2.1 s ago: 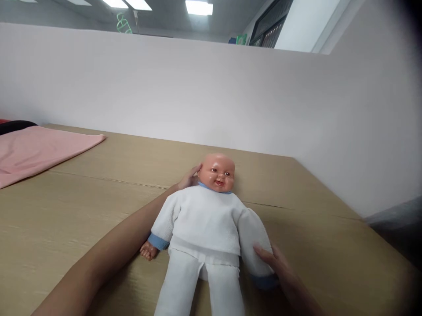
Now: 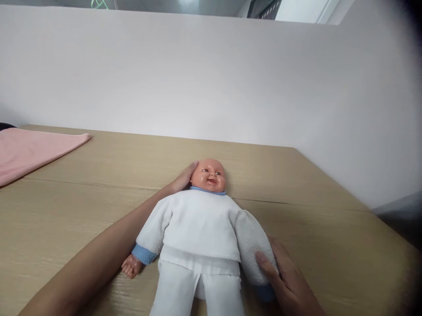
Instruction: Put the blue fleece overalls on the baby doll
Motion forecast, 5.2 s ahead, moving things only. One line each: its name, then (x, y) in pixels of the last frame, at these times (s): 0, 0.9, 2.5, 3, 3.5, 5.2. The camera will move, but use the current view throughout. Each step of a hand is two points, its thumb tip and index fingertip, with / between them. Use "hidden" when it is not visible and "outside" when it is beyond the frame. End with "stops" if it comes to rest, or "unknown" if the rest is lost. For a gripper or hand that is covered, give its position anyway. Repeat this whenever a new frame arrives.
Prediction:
left hand: (199, 160)/(213, 172) (199, 160)/(216, 174) outside outside outside unknown
right hand: (256, 250)/(248, 236) (256, 249)/(248, 236) outside outside outside unknown

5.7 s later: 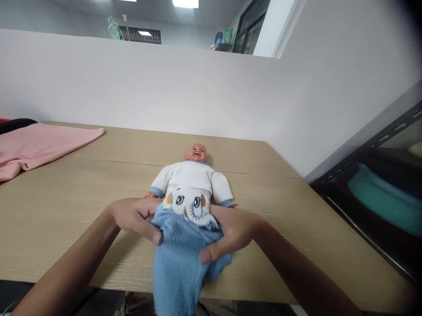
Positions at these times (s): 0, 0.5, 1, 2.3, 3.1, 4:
blue fleece overalls: (187, 244) (183, 248) (185, 245) (194, 220) (185, 252) (187, 249)
left hand: (162, 245)/(173, 245) (144, 253)/(165, 250) (171, 221)/(178, 235) (189, 199)/(187, 195) (172, 242)/(174, 219) (170, 240)/(170, 219)
right hand: (196, 264)/(176, 234) (193, 251)/(175, 234) unknown

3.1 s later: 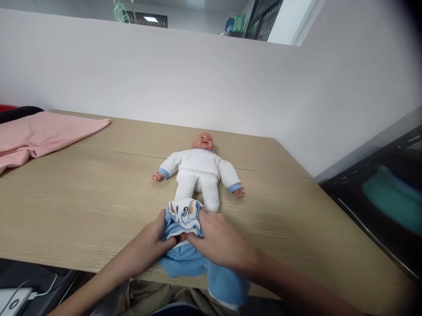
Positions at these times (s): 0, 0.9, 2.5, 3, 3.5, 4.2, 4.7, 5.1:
blue fleece overalls: (190, 246) (193, 244) (201, 227) (204, 226) (204, 226) (203, 216) stops
left hand: (177, 236)/(179, 213) (175, 234)/(175, 213) (206, 212)/(201, 203) (203, 214)/(205, 211) (187, 216)/(198, 211) (199, 202)/(209, 198) (188, 212)/(202, 211) (193, 208)/(203, 209)

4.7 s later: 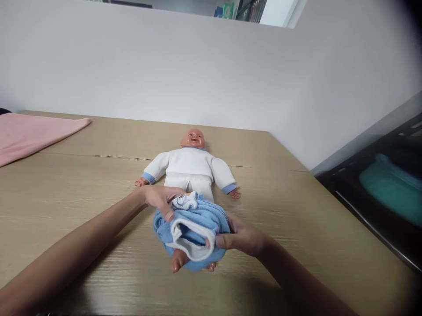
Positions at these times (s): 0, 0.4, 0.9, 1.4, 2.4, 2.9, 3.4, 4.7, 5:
blue fleece overalls: (192, 228) (192, 226) (192, 225) (194, 222) (205, 258) (202, 256) (200, 249) (194, 221) (192, 213)
left hand: (173, 226)/(192, 221) (179, 221)/(193, 218) (185, 217)/(191, 211) (210, 218)/(207, 212) (195, 253)/(202, 234) (200, 249)/(209, 215) (201, 243)/(213, 212) (186, 221)/(180, 205) (173, 202)/(174, 200)
right hand: (214, 247)/(198, 238) (223, 250)/(203, 238) (210, 214)/(210, 215) (214, 203)/(214, 202) (226, 260)/(226, 251) (224, 253)/(226, 251) (224, 246)/(224, 233) (216, 198)/(217, 200) (213, 191)/(213, 191)

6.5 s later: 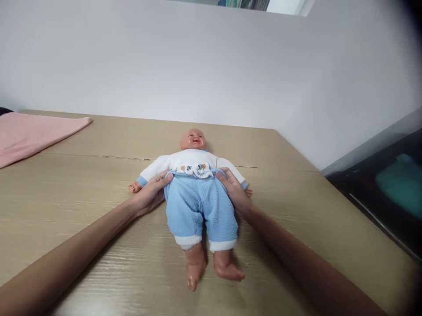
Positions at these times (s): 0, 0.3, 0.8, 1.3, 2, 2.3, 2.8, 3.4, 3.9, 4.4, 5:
baby doll in white top: (194, 167) (194, 167) (194, 167) (194, 167) (194, 167) (194, 167) (194, 167) (188, 171) (186, 165) (182, 163) (185, 168)
blue fleece overalls: (199, 202) (199, 205) (195, 204) (193, 196) (192, 206) (192, 204) stops
right hand: (214, 172)/(213, 172) (215, 180)/(220, 186) (215, 178)/(212, 178) (205, 160)/(203, 162) (212, 170)/(212, 175) (218, 167)/(218, 172) (202, 155)/(204, 149) (158, 166)/(155, 165) (174, 157)/(162, 153) (170, 150)/(164, 154) (176, 157)/(176, 160)

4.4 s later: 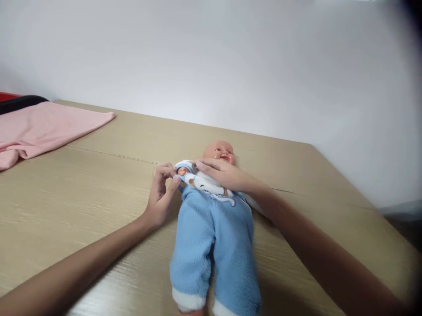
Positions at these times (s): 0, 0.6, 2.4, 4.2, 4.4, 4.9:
baby doll in white top: (214, 193) (215, 197) (218, 198) (220, 200) (219, 200) (216, 203)
left hand: (178, 177)/(177, 179) (183, 167)/(177, 173) (198, 165)/(192, 164) (192, 172)/(187, 171) (185, 160)/(178, 160) (251, 191)/(249, 188)
right hand: (195, 166)/(186, 167) (201, 175)/(199, 176) (215, 176)/(219, 172) (237, 194)/(241, 191) (248, 189)/(249, 184) (276, 218)/(280, 198)

